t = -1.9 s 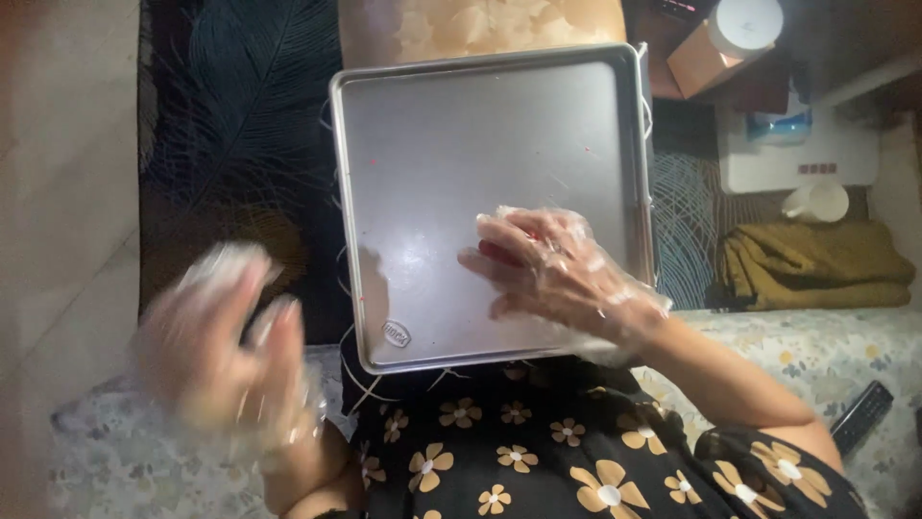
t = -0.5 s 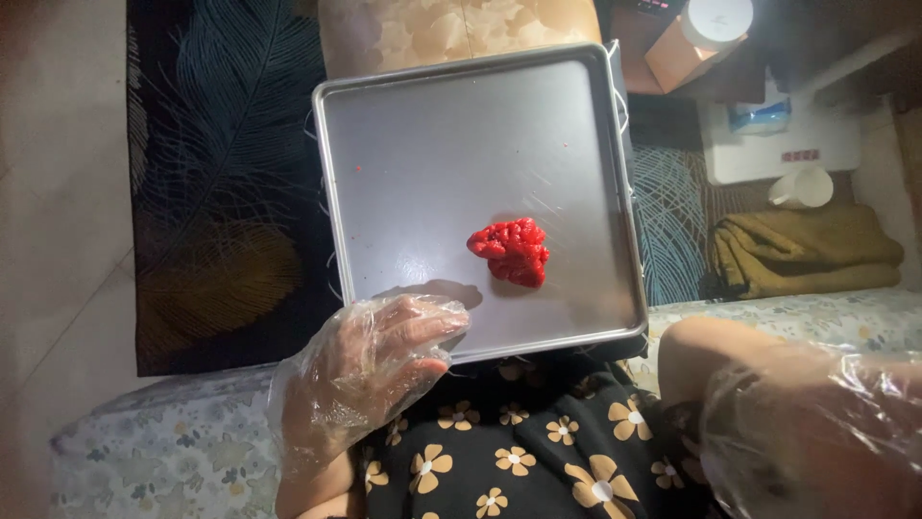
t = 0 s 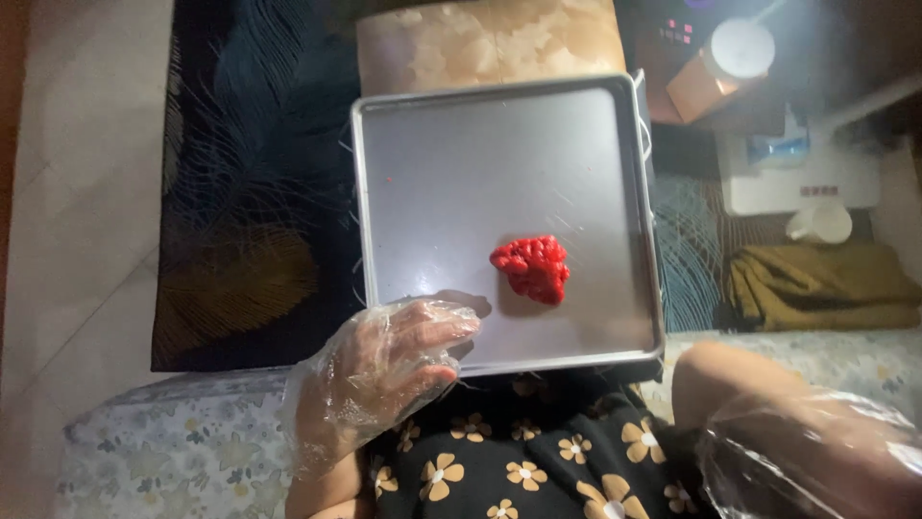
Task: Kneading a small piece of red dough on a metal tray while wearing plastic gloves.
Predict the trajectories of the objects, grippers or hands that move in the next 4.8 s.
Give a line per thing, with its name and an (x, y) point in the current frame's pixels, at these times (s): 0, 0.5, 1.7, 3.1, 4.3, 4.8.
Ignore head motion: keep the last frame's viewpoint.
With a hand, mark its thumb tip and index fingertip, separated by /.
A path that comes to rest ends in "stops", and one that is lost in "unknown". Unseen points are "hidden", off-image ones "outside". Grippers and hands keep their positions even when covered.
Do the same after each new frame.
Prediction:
red dough: (533, 268) (517, 269) (511, 260) (517, 242) (508, 262) (506, 250)
left hand: (436, 355)/(471, 332) (429, 305)/(441, 273) (417, 295)/(428, 260) (436, 283)/(434, 269) (433, 280)/(429, 277) (432, 284)/(424, 290)

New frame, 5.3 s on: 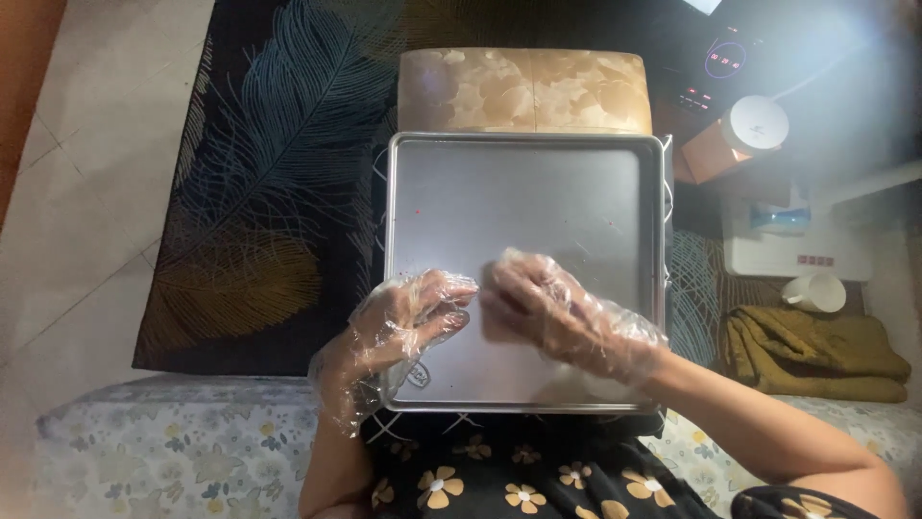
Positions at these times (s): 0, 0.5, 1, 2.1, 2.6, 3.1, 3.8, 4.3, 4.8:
red dough: (519, 298) (535, 313) (533, 314) (546, 289) (557, 315) (535, 294) (524, 322) (531, 307) (548, 268)
left hand: (463, 324)/(460, 313) (459, 322)/(457, 319) (468, 324)/(461, 320) (467, 330)/(468, 310) (467, 327)/(463, 311) (468, 328)/(459, 320) (470, 324)/(458, 313) (461, 315)/(461, 316) (412, 300)/(455, 285)
right hand: (490, 336)/(485, 294) (540, 340)/(528, 289) (513, 329)/(506, 327) (525, 296)/(518, 302) (527, 325)/(542, 278) (531, 337)/(526, 286) (499, 346)/(500, 333) (483, 329)/(499, 327) (556, 296)/(528, 264)

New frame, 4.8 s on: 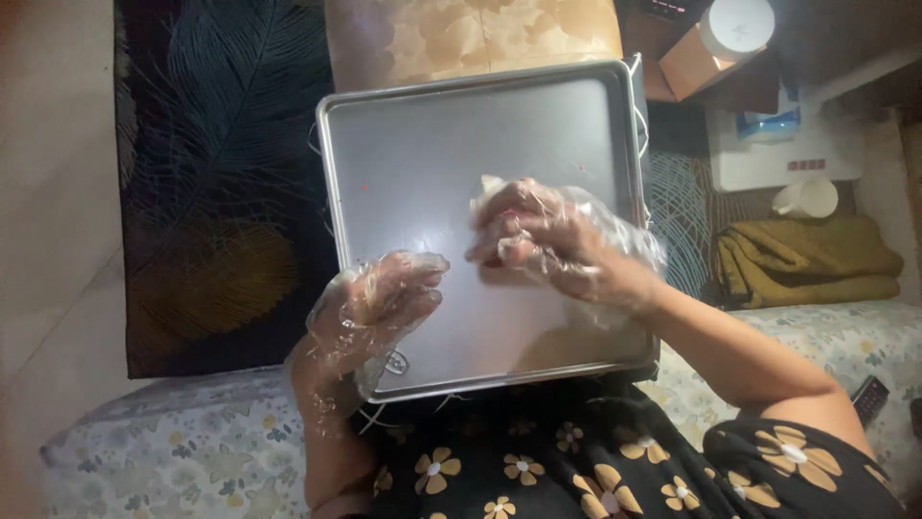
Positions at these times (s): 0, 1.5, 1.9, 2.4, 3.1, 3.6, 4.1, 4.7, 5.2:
red dough: (510, 238) (520, 267) (520, 267) (546, 276) (518, 296) (521, 277) (518, 265) (539, 273) (529, 252)
square metal tray: (488, 231) (498, 245) (512, 269) (531, 275) (514, 273) (517, 268) (517, 268) (506, 265) (515, 262)
left hand: (376, 289)/(418, 266) (332, 325)/(326, 297) (355, 318)/(371, 308) (345, 349)/(349, 318) (360, 367)/(347, 333) (343, 327)/(319, 296) (389, 274)/(368, 224) (374, 276)/(358, 227) (376, 275)/(357, 224)
right hand: (520, 271)/(488, 236) (668, 247)/(653, 238) (678, 273)/(662, 255) (556, 340)/(534, 269) (496, 335)/(503, 301) (509, 331)/(475, 284) (492, 280)/(499, 295) (509, 346)/(489, 267) (506, 275)/(504, 272)

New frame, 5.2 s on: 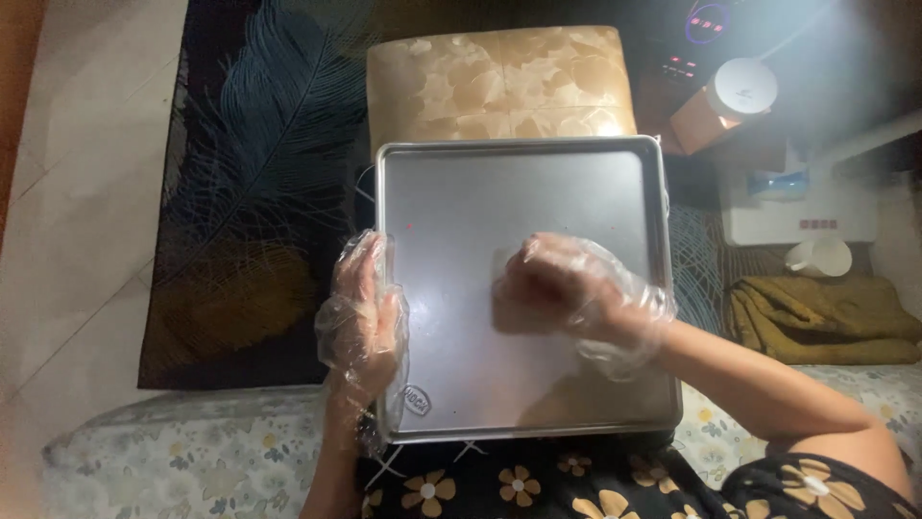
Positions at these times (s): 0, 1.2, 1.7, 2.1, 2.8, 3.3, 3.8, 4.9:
red dough: (539, 284) (539, 300) (527, 305) (529, 309) (558, 292) (527, 305) (525, 298) (512, 296)
right hand: (515, 298)/(514, 297) (524, 325)/(514, 312) (498, 311)/(514, 309) (505, 350)/(528, 325) (520, 322)/(540, 330) (509, 331)/(502, 325) (516, 350)/(504, 310) (500, 352)/(508, 305)

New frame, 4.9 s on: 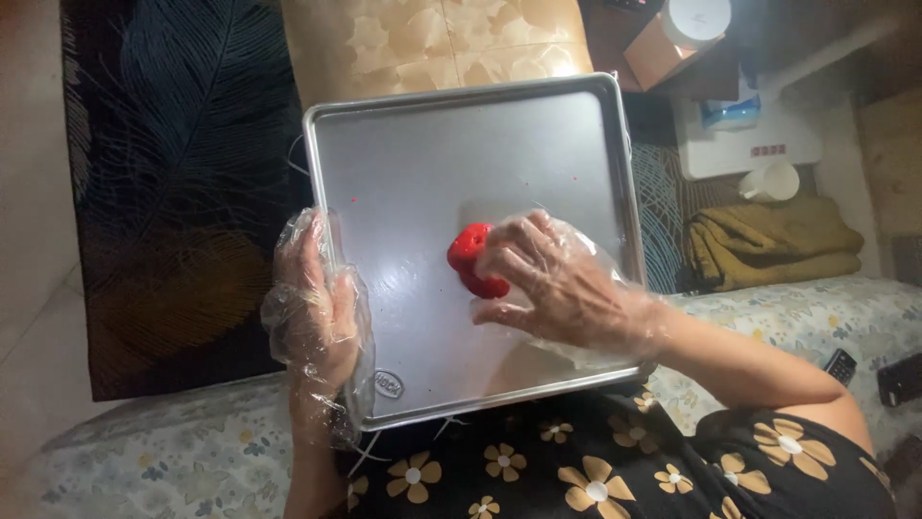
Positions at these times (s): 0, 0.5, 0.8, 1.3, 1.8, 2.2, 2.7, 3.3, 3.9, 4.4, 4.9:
red dough: (478, 259) (476, 270) (470, 270) (461, 275) (456, 287) (479, 314) (488, 303) (465, 293) (471, 268) (476, 260) (478, 249)
left hand: (346, 269)/(318, 217) (346, 268)/(318, 215) (343, 268)/(315, 215) (346, 269)/(319, 216) (341, 272)/(317, 220) (349, 268)/(325, 216) (341, 272)/(317, 221) (343, 267)/(320, 216) (355, 279)/(323, 216) (479, 285)/(460, 243) (458, 268)/(450, 241)
right hand: (470, 324)/(474, 273) (436, 319)/(450, 272) (448, 335)/(443, 271) (428, 326)/(413, 275) (464, 369)/(441, 305) (448, 364)/(445, 323) (460, 355)/(471, 326) (423, 337)/(429, 308) (484, 290)/(458, 252) (488, 266)/(480, 247) (483, 295)/(471, 237)

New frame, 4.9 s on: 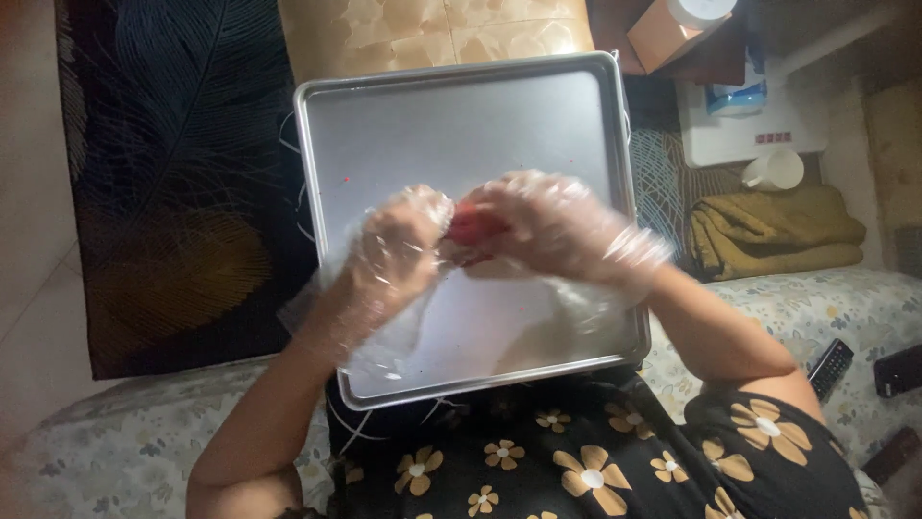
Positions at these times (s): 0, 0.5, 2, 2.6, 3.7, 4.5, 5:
red dough: (471, 228) (466, 240) (467, 252) (464, 245) (440, 265) (469, 239) (461, 244)
left hand: (451, 247)/(443, 220) (383, 248)/(412, 222) (465, 242)/(443, 239) (468, 264)/(449, 246) (387, 235)/(386, 179) (391, 223)/(394, 187) (384, 235)/(387, 186)
right hand: (473, 274)/(462, 214) (476, 227)/(457, 219) (465, 238)/(462, 226) (485, 261)/(470, 228) (424, 287)/(420, 268) (455, 247)/(464, 239) (440, 263)/(428, 234)

